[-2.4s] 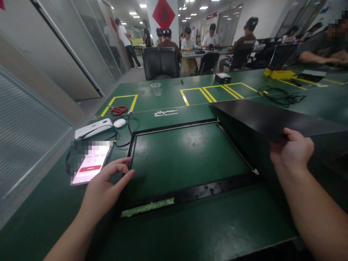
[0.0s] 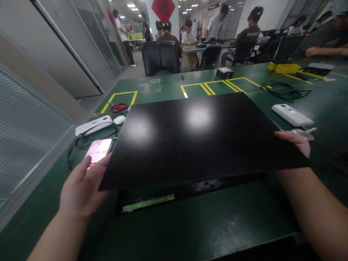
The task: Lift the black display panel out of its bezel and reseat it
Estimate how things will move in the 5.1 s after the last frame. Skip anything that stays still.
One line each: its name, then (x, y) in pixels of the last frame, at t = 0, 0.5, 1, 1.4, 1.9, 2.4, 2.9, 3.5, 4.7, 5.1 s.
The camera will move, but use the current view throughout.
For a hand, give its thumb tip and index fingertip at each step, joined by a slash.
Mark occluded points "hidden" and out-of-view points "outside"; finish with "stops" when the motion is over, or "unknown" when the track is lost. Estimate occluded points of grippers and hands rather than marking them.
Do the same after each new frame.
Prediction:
black display panel: (195, 134) (171, 153) (168, 152) (172, 151) (177, 152) (179, 150) stops
right hand: (270, 134)/(273, 128) (242, 143)/(237, 134) (239, 138)/(237, 132) (240, 137)/(238, 133) (241, 137)/(239, 133) (241, 137)/(240, 134) (240, 141)/(238, 140) stops

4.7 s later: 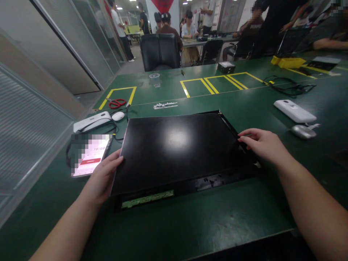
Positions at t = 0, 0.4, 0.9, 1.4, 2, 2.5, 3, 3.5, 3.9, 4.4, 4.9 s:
left hand: (133, 165)/(132, 149) (134, 166)/(133, 149) (133, 163)/(131, 147) (135, 163)/(130, 149) (130, 158)/(128, 147) (133, 163)/(133, 155) (133, 163)/(133, 155) (134, 163)/(134, 154) (143, 178)/(142, 157) (138, 190)/(149, 177) (136, 187)/(150, 179)

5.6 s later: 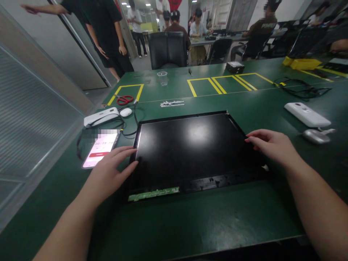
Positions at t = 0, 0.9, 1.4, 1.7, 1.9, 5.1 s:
black display panel: (190, 146) (190, 145) (189, 145) (189, 145) (189, 144) (275, 112)
left hand: (138, 162)/(137, 152) (133, 156)/(137, 150) (137, 154)/(132, 145) (139, 154)/(140, 147) (140, 154)/(143, 148) (148, 165)/(150, 153)
right hand: (248, 139)/(246, 139) (247, 140)/(244, 139) (248, 139)/(245, 139) (247, 140)/(244, 139) (247, 140)/(244, 139) (287, 127)/(301, 125)

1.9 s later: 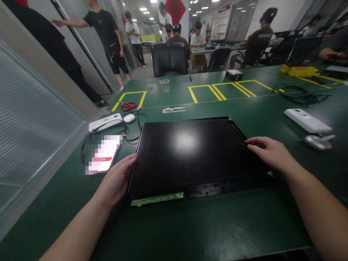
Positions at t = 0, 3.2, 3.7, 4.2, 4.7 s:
black display panel: (191, 150) (275, 118) (250, 116) (208, 144) (180, 140)
left hand: (143, 159)/(146, 154) (150, 170)/(152, 158) (142, 160)/(141, 150) (132, 158)/(137, 148) (118, 156)/(119, 141)
right hand: (248, 145)/(246, 144) (287, 133)/(301, 131) (281, 131)/(287, 127) (268, 138)/(271, 133) (266, 135)/(251, 129)

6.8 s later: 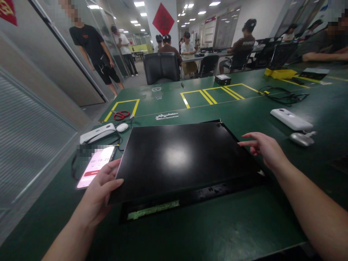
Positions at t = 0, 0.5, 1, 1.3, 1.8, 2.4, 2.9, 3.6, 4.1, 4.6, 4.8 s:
left hand: (130, 183)/(123, 162) (129, 180)/(121, 161) (130, 186)/(124, 162) (131, 187)/(126, 161) (134, 183)/(129, 162) (136, 182)/(131, 164) (139, 175)/(132, 164) (142, 175)/(133, 160) (142, 176)/(134, 160) (141, 172)/(134, 161) (140, 172)/(134, 161)
right hand: (247, 135)/(244, 137) (247, 135)/(243, 138) (247, 136)/(243, 138) (246, 135)/(244, 139) (241, 140)/(241, 142) (240, 144)/(240, 146) stops

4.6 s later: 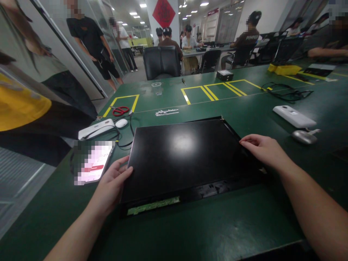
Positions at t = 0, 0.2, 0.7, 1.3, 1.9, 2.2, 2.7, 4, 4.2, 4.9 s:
left hand: (140, 168)/(133, 157) (139, 168)/(133, 157) (140, 168)/(134, 156) (141, 168)/(133, 157) (139, 167)/(134, 155) (135, 166)/(133, 153) (132, 166)/(132, 153) (136, 166)/(135, 158) (137, 168)/(136, 158) (140, 170)/(139, 162)

